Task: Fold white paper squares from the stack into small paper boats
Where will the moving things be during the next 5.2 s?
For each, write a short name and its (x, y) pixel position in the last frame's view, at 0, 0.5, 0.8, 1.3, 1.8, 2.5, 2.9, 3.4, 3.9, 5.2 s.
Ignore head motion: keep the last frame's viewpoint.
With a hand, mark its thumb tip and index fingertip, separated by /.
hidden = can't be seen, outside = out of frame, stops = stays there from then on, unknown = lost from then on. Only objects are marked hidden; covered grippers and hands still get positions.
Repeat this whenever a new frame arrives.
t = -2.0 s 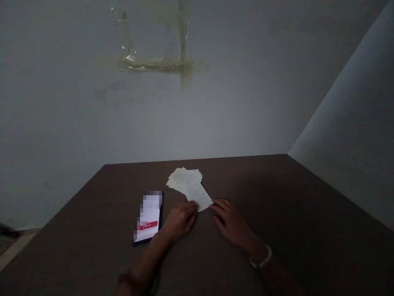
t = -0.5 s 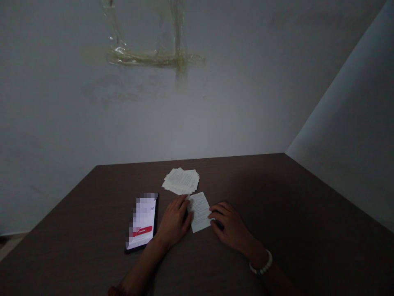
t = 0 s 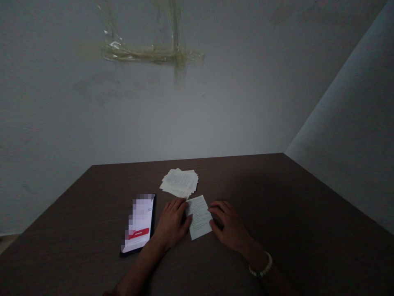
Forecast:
white printed paper sheet: (199, 217) (203, 223) (204, 224) (203, 225) (201, 228) (201, 227) (203, 228) (207, 223) (207, 217) (204, 223)
left hand: (189, 216)/(190, 206) (194, 220)/(198, 214) (194, 221)/(198, 213) (193, 220)/(197, 201) (192, 220)/(198, 214) (193, 222)/(197, 221) (196, 223)/(197, 220) (199, 230)/(199, 208) (197, 217)/(195, 214) (204, 215)/(204, 213)
right hand: (213, 221)/(208, 211) (216, 211)/(212, 200) (216, 209)/(212, 204) (215, 207)/(212, 210) (212, 218)/(209, 220) (211, 221)/(210, 222) (209, 218)/(206, 214) (218, 218)/(213, 214) (216, 217)/(215, 211) (210, 218)/(207, 211)

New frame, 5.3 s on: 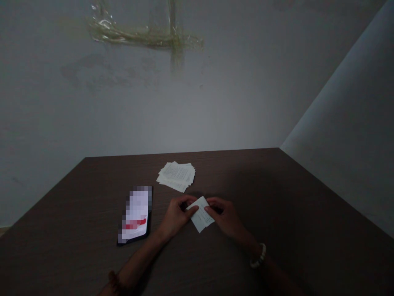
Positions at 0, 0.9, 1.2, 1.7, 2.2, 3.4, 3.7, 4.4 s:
white printed paper sheet: (201, 214) (204, 213) (206, 213) (207, 213) (208, 216) stops
left hand: (200, 207)/(200, 204) (199, 207)/(200, 208) (199, 207)/(199, 207) (200, 207)/(198, 207) (201, 209)/(200, 210) (201, 208)/(201, 212) (201, 208)/(201, 212) (201, 207)/(200, 209)

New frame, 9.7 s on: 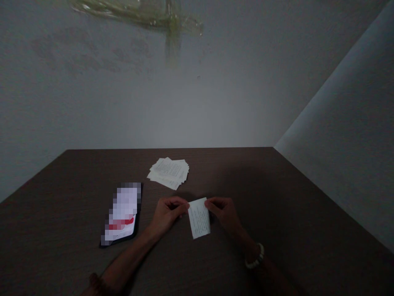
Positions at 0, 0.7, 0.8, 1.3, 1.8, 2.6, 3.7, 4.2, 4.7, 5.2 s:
white printed paper sheet: (199, 218) (201, 214) (200, 213) (199, 212) (198, 208) (198, 207) (198, 201) stops
left hand: (190, 206)/(190, 210) (195, 210)/(195, 216) (194, 210)/(195, 217) (194, 208)/(193, 217) (192, 206)/(192, 214) (193, 206)/(192, 213) (193, 207)/(191, 217) (195, 212)/(193, 223) stops

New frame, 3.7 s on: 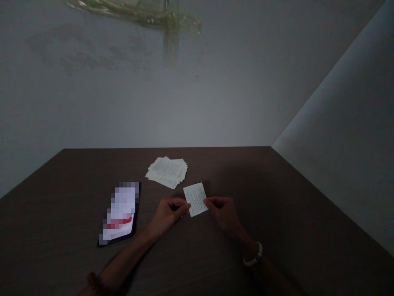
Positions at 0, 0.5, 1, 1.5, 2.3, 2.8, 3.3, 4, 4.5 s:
white printed paper sheet: (196, 200) (198, 197) (198, 197) (197, 197) (196, 198) (198, 209) (195, 208) (193, 209) (194, 212)
left hand: (191, 205)/(189, 216) (193, 211)/(192, 221) (193, 210)/(191, 221) (193, 209)/(190, 221) (191, 205)/(190, 212) (190, 215)/(187, 221) (186, 210)/(191, 207) (186, 217)/(191, 206) (187, 216)/(190, 219)
right hand: (204, 201)/(202, 203) (206, 199)/(203, 201) (203, 202)/(203, 209) (203, 202)/(202, 207) (202, 202)/(203, 208) (201, 211)/(196, 210) (202, 214)/(197, 206) (201, 211)/(197, 203) (201, 204)/(197, 198)

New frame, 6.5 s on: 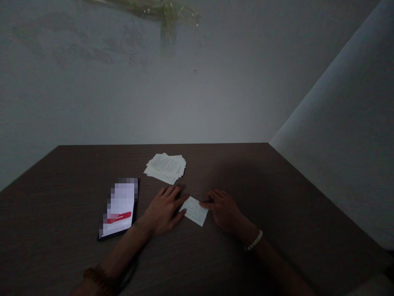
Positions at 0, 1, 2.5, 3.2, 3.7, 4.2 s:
left hand: (185, 210)/(190, 197) (185, 207)/(185, 202) (183, 210)/(188, 200) (183, 211)/(186, 200) (182, 212)/(191, 199) (183, 213)/(183, 205)
right hand: (210, 207)/(199, 205) (201, 205)/(195, 200) (203, 217)/(189, 200) (206, 207)/(203, 204) (199, 207)/(195, 201) (198, 207)/(190, 199)

